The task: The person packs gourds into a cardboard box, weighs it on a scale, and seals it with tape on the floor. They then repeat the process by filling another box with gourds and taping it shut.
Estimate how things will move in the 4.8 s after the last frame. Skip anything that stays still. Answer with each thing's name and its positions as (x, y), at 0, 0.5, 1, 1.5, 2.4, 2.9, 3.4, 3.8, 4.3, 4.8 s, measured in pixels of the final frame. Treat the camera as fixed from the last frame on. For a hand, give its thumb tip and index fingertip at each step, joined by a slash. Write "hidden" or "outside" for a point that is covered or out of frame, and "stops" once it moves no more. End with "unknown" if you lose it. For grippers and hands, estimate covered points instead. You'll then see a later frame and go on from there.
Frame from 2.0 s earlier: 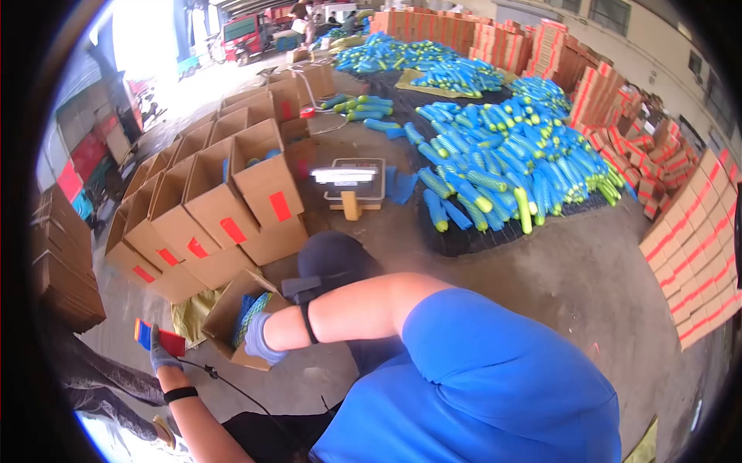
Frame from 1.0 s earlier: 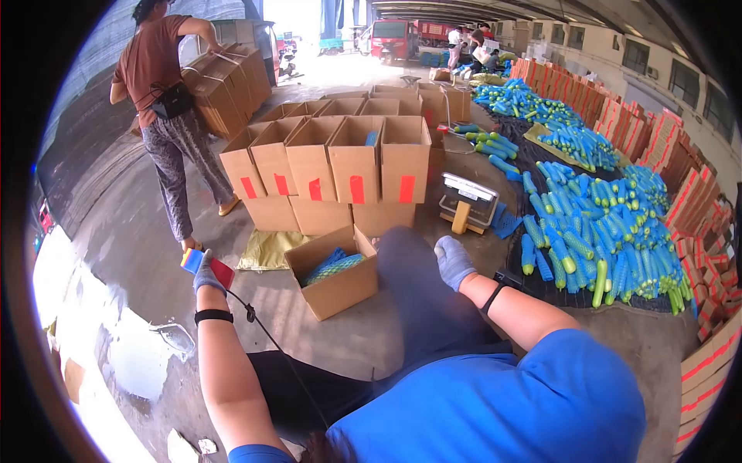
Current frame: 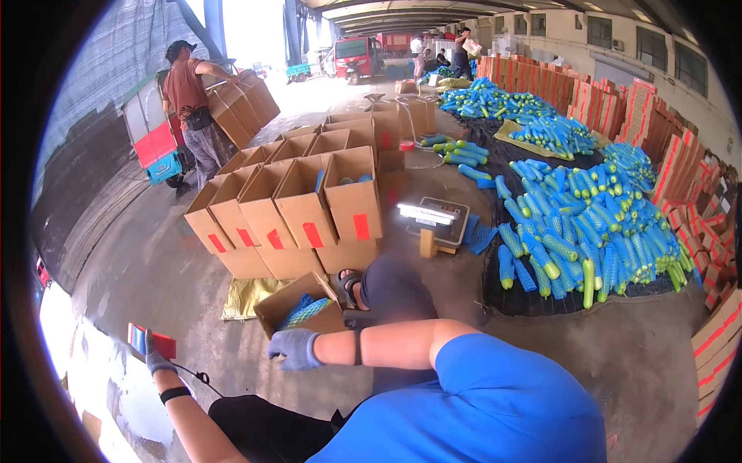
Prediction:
blue tape dispenser with red tape roll: (152, 344) (154, 441) (197, 427) (221, 428) (254, 311) (308, 268) (319, 294) (323, 319) stops
cardboard box of gourds: (299, 310) (299, 310) (299, 310) (299, 310) (299, 310) (299, 310) (300, 317) (303, 337) (297, 336) (306, 335)
left hand: (145, 328)/(146, 331) (194, 386)/(179, 388) (225, 393)/(214, 397) (234, 411)/(224, 415) (277, 331)/(266, 331) (243, 359)/(231, 355) (277, 336)/(268, 329) (281, 359)/(274, 356) (296, 340)/(296, 352) (288, 343)/(273, 331)
right hand: (280, 369)/(273, 357) (282, 418)/(279, 388) (285, 413)/(285, 399) (281, 403)/(280, 403) (281, 338)/(270, 299) (308, 260)/(306, 254) (319, 290)/(322, 288) (320, 309)/(324, 308) (310, 314)/(311, 313) (322, 324)/(318, 315)

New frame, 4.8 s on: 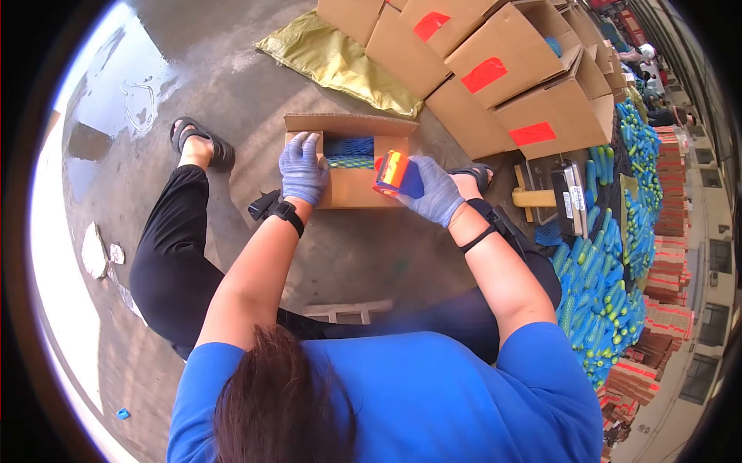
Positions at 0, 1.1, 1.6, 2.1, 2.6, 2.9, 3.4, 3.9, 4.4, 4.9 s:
blue tape dispenser with red tape roll: (398, 176) (377, 155) (378, 159) (376, 162) (386, 167) (375, 165) (346, 155) (343, 154) (342, 157) (336, 155)
left hand: (321, 161)/(317, 133) (318, 146)/(338, 148) (345, 142)/(351, 152) (351, 149)/(357, 155) (352, 142)/(361, 154) (351, 148)/(350, 153) (232, 164)/(232, 163) (249, 167)/(254, 168) (249, 168)/(251, 169) (278, 170)/(271, 165)
right hand: (395, 191)/(401, 172) (384, 175)/(382, 129) (382, 181)/(380, 131) (379, 179)/(379, 136) (386, 178)/(389, 162) (387, 187)/(380, 143) (366, 168)/(350, 146) (363, 161)/(345, 147) (359, 167)/(344, 150) (352, 163)/(337, 151)

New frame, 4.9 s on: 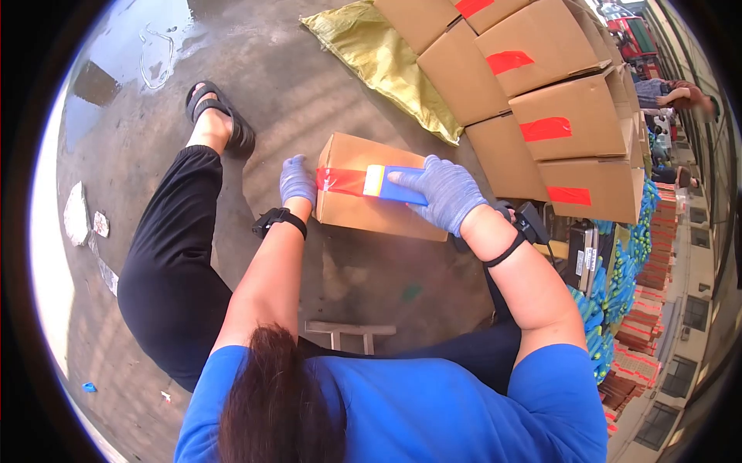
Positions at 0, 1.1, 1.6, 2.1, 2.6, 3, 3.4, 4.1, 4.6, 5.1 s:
blue tape dispenser with red tape roll: (393, 184) (482, 223) (458, 230) (460, 272) (464, 290) (460, 281) (442, 267) (424, 226) (449, 246) (382, 183)
cardboard box of gourds: (378, 188) (425, 204) (421, 194) (390, 221) (401, 228) (401, 228) (383, 220) (390, 215) (391, 211) (349, 180)
left hand: (304, 171)/(296, 163) (391, 202)/(397, 161) (436, 197)/(444, 164) (352, 198)/(336, 175) (425, 221)/(429, 253) (363, 163)/(351, 169) (351, 186)/(356, 189) (387, 166)/(375, 171) (371, 167)/(365, 154) (343, 134)/(331, 125)
right hand: (410, 198)/(395, 179) (476, 223)/(457, 212) (451, 231)/(441, 221) (446, 276)/(444, 249) (448, 294)/(458, 266) (454, 297)/(454, 270) (436, 275)/(433, 260) (414, 245)/(402, 209) (455, 268)/(441, 243) (376, 214)/(358, 182)

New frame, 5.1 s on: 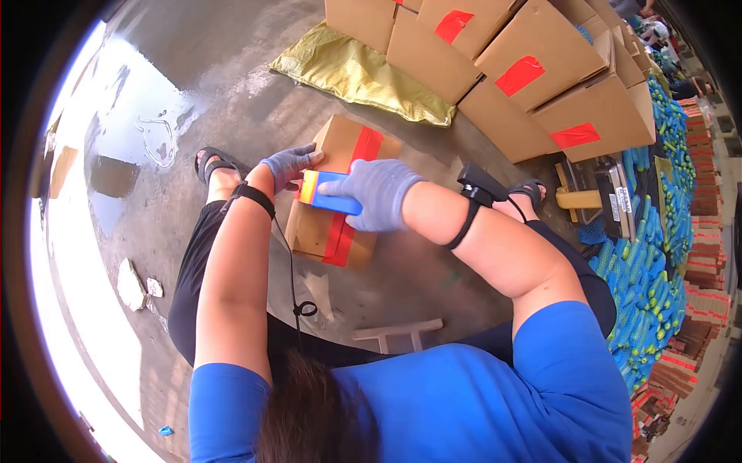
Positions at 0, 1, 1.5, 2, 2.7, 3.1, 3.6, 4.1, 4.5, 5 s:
blue tape dispenser with red tape roll: (328, 192) (368, 199) (373, 215) (352, 198) (430, 236) (442, 229) stops
cardboard box of gourds: (343, 193) (302, 183) (306, 184) (300, 184) (332, 186) (368, 196) (369, 192) (353, 169) (259, 214) (189, 321)
left hand: (324, 156)/(317, 150) (294, 158)/(265, 128) (305, 161)/(272, 130) (282, 152)/(262, 132) (329, 162)/(287, 138) (366, 190)/(350, 181) (173, 199)/(192, 187) (318, 192)/(314, 193) (212, 242)/(207, 254) (215, 330)/(200, 331)
right hand: (355, 218)/(334, 195) (386, 218)/(365, 198) (360, 212)/(347, 199) (364, 204)/(349, 185) (430, 228)/(427, 206) (388, 188)/(396, 181) (407, 187)/(417, 190) (376, 167)/(405, 179) (302, 202)/(293, 215) (338, 197)/(342, 173)

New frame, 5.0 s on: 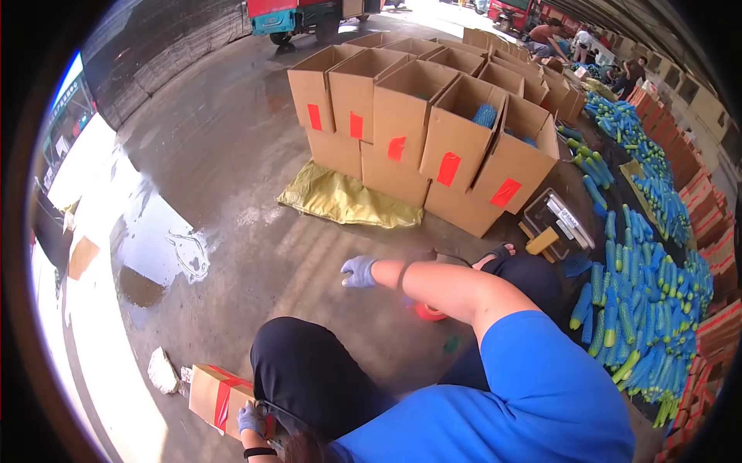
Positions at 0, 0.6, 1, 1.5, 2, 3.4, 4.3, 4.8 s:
cardboard box of gourds: (225, 399) (205, 382) stops
cardboard box of gourds: (518, 156) (517, 150) (518, 151) (518, 157) (439, 263) (353, 295) stops
left hand: (250, 403)/(235, 406) (470, 160)/(464, 185) (526, 144)/(525, 161) (514, 169)/(513, 174) (411, 248)/(406, 243) (357, 340)/(350, 316) (347, 284)/(336, 251) (343, 313)/(339, 295)
right hand: (342, 284)/(343, 270) (533, 164)/(539, 147) (554, 135)/(560, 137) (556, 168)/(556, 172) (489, 233)/(490, 250) (385, 299)/(411, 294) (394, 312)/(383, 314) (425, 283)/(417, 275)

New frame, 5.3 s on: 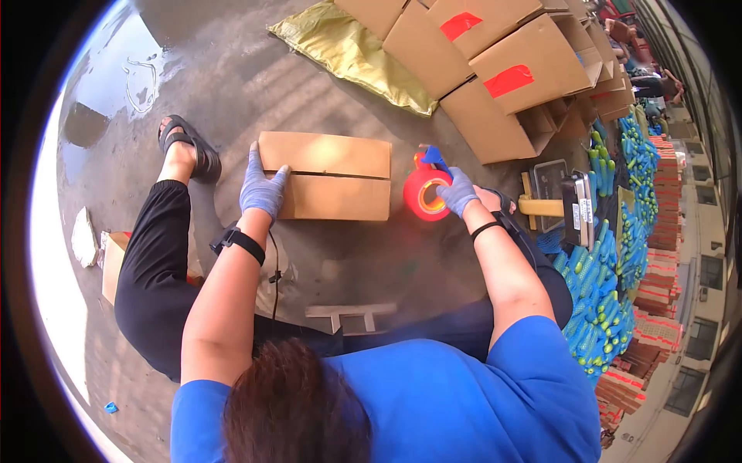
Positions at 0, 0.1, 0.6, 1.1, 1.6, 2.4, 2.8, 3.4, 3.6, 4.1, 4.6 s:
blue tape dispenser with red tape roll: (428, 188) (432, 172) (378, 169) (390, 178) (359, 174) (332, 168) (332, 167) (449, 193) (460, 199) (419, 241) (429, 196)
cardboard box of gourds: (326, 176) (337, 175) (338, 177) (338, 177) (338, 177) (338, 177) (338, 177) (349, 177) (349, 177) (339, 175) (349, 183)
left hand: (287, 168)/(256, 143) (296, 165)/(267, 138) (322, 152)/(335, 158) (352, 158)/(369, 170) (305, 155)/(307, 162) (250, 161)/(258, 164) (274, 174)/(259, 154) (321, 177)/(318, 144) (326, 183)/(319, 144) (396, 185)/(408, 155) (322, 177)/(307, 149)
right hand: (437, 198)/(440, 182) (439, 174)/(442, 148) (384, 177)/(380, 149) (397, 185)/(400, 161) (375, 209)/(361, 169) (350, 181)/(333, 162) (346, 182)/(332, 163) (472, 218)/(451, 192) (480, 215)/(461, 194) (410, 246)/(400, 234) (440, 217)/(436, 183)

